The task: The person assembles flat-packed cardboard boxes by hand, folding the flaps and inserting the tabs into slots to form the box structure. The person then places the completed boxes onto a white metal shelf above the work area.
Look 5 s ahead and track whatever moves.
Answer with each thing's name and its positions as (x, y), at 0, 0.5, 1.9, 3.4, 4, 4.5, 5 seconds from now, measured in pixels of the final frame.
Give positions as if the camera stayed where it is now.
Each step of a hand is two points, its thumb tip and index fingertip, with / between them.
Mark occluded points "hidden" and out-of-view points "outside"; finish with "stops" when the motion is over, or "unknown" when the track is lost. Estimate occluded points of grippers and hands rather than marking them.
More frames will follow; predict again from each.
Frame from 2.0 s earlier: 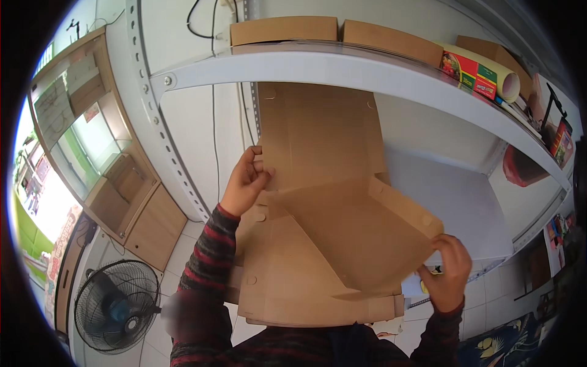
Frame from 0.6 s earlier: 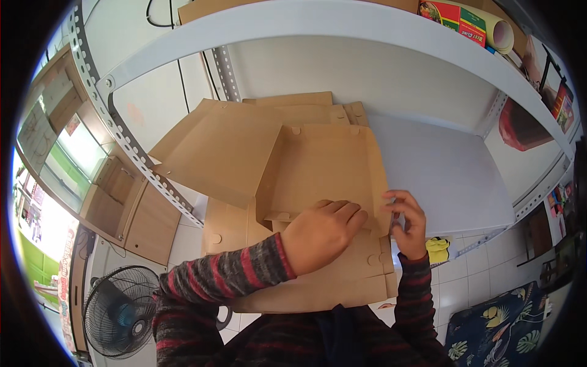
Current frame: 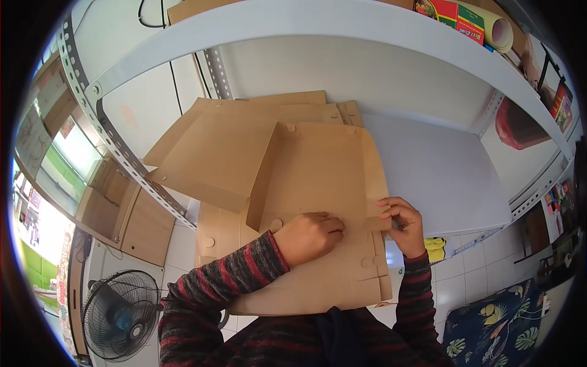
left hand: (334, 243)/(334, 237) (345, 220)/(346, 201) (345, 215)/(347, 212) (346, 221)/(348, 213) (351, 227)/(347, 215) (351, 219)/(347, 212) (350, 218)/(342, 210)
right hand: (379, 223)/(381, 215) (367, 210)/(370, 206) (365, 232)/(363, 230) (366, 231)/(368, 231) (364, 223)/(372, 223) (359, 219)/(369, 215) (361, 216)/(365, 216)

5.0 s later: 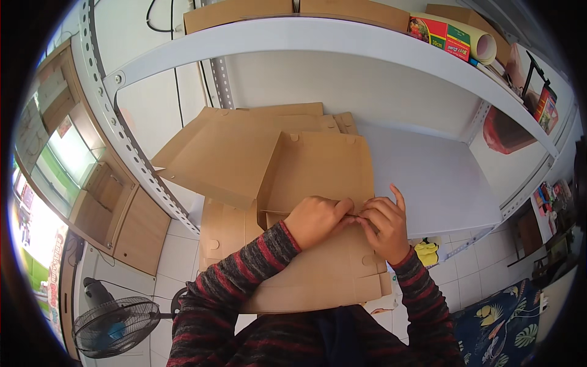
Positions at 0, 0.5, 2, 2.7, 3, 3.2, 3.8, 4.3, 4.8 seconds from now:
brown cardboard box with hinged lid: (271, 171) (271, 171) (272, 168) (274, 162) (287, 161) (303, 155) (302, 163) stops
left hand: (349, 220)/(342, 212) (337, 224)/(342, 218) (343, 214)/(343, 209) (227, 217)/(208, 196) (224, 194)/(224, 186) (241, 193)/(232, 178) (241, 209)/(241, 193) (268, 208)/(276, 194) (279, 200)/(278, 198)
right hand: (360, 218)/(364, 217) (361, 220)/(361, 219) (356, 215)/(359, 210) (346, 141)/(349, 133) (362, 146)/(366, 147) (375, 142)/(378, 143) (379, 139)/(378, 139) (340, 191)/(342, 172) (337, 211)/(338, 211)

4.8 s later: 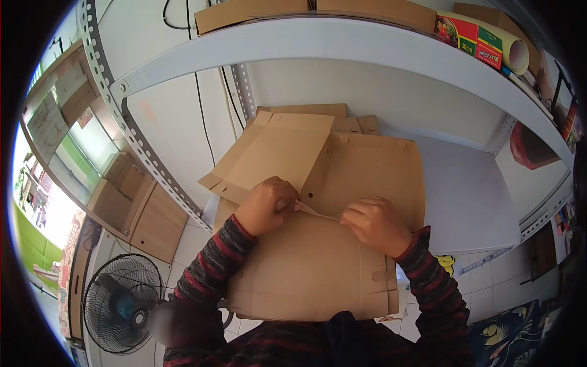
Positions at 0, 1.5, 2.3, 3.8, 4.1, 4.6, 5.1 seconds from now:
brown cardboard box with hinged lid: (318, 171) (306, 155) stops
left hand: (294, 206)/(293, 203) (307, 193)/(318, 194) (317, 204)/(323, 197) (323, 190)/(322, 191) (322, 189)/(322, 186) (320, 198)/(319, 195) (324, 193)/(322, 191)
right hand: (352, 222)/(353, 222) (338, 211)/(335, 205) (340, 209)/(337, 205) (335, 199)/(332, 196) stops

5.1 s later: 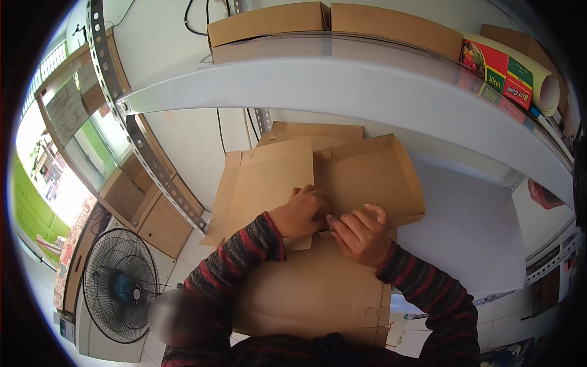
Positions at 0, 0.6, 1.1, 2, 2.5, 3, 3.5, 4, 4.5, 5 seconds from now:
brown cardboard box with hinged lid: (315, 180) (316, 180) (315, 181) (312, 180) (314, 181) (315, 180) (310, 181) (312, 192) (319, 194) (376, 198)
left hand: (328, 222)/(327, 218) (327, 223)/(331, 218) (326, 228)/(324, 224) (325, 227)/(326, 228) (332, 227)/(331, 225) (332, 228)/(328, 224) (339, 230)/(341, 206) (225, 253)/(231, 229) (212, 260)/(219, 239) (240, 278)/(251, 262)
right hand: (339, 228)/(336, 226) (336, 230)/(335, 227) (340, 228)/(342, 224) (345, 225)/(351, 226) (343, 225)/(350, 228) (343, 225)/(351, 228) (407, 180)/(415, 173) (396, 216)/(406, 196) (392, 214)/(403, 209) (442, 218)/(449, 215)

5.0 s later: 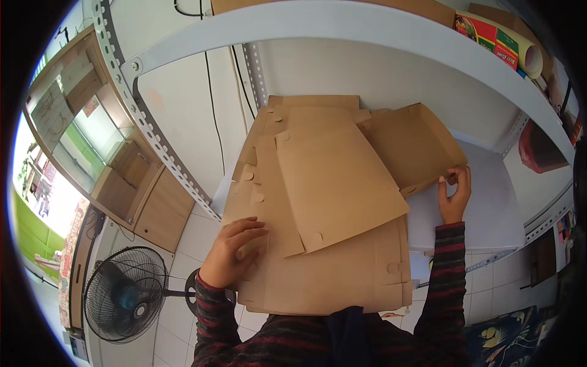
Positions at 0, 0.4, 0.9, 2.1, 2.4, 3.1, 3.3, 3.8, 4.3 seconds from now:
left hand: (255, 252)/(265, 232) (282, 252)/(288, 238) (283, 252)/(294, 241) (286, 242)/(286, 237) (283, 257)/(284, 250) (304, 243)/(308, 239) stops
right hand: (444, 176)/(451, 173) (452, 173)/(453, 175) (437, 186)/(447, 174) (327, 250)/(329, 250) (329, 256)/(327, 254) (331, 251)/(333, 250) (332, 252)/(333, 250) (332, 252)/(332, 250) (330, 248)/(330, 245)

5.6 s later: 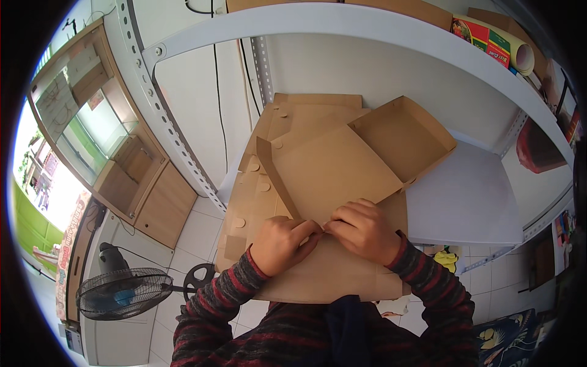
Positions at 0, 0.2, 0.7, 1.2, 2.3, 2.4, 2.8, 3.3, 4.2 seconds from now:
brown cardboard box with hinged lid: (376, 154) (376, 153) (373, 151) (373, 159) (342, 170) (342, 170) (345, 171) (343, 174) (311, 176)
left hand: (314, 237)/(315, 233) (315, 236)/(312, 232) (316, 236)/(311, 233) (254, 179)/(254, 167) (268, 209)/(276, 180) (260, 186)/(268, 155) (284, 170)/(291, 158) (294, 208)/(293, 206) (316, 245)/(326, 216)
right hand: (334, 232)/(334, 227) (332, 233)/(331, 227) (326, 231)/(331, 227) (367, 256)/(369, 234) (446, 171)/(442, 150) (425, 242)/(424, 200) (387, 288)/(378, 276) (455, 214)/(455, 202) (434, 237)/(432, 211)

